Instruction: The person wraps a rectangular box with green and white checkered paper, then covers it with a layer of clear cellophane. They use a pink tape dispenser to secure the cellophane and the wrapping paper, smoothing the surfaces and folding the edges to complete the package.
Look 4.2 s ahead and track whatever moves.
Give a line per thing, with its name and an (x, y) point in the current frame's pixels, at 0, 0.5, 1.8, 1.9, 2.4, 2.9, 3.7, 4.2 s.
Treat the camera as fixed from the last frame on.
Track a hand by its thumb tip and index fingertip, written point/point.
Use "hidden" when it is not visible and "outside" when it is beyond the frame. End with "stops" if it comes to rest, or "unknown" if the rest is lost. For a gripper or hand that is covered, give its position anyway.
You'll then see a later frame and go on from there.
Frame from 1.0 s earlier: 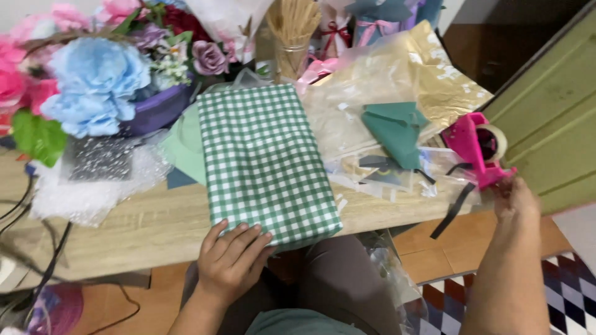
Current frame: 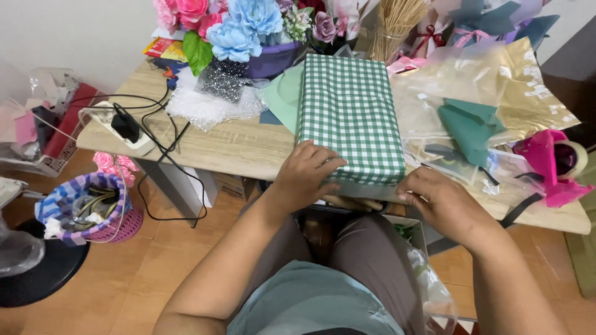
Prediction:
strip of clear tape: (367, 191) (361, 177) hidden hidden hidden hidden hidden hidden
left hand: (339, 189)/(342, 164) (341, 173)/(343, 159) (338, 173)/(336, 164) (338, 173)/(336, 164) (338, 173)/(336, 165) (336, 176)/(336, 164) (307, 174)/(311, 157) (320, 181)/(293, 141)
right hand: (404, 199)/(402, 198) (383, 186)/(385, 188) (353, 175)/(360, 177) (357, 164)/(362, 172) (358, 170)/(356, 156) (354, 156)/(357, 139) (385, 182)/(396, 164) (384, 192)/(406, 167)

